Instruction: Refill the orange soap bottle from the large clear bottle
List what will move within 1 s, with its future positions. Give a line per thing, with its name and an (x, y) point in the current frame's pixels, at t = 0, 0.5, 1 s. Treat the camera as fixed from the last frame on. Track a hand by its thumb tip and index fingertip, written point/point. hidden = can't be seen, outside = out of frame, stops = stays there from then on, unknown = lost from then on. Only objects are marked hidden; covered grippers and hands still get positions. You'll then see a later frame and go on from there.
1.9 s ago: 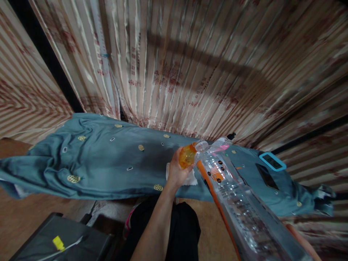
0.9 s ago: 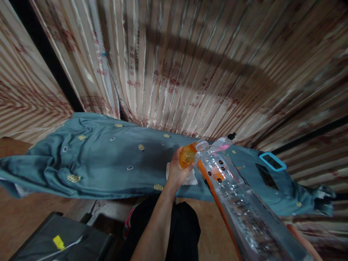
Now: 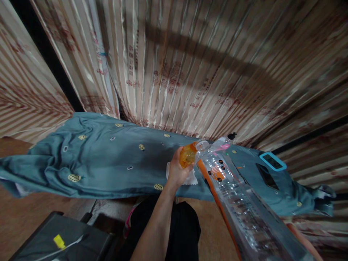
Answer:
right hand: (251, 237)/(272, 220) (250, 237)/(273, 220) (253, 233)/(261, 217)

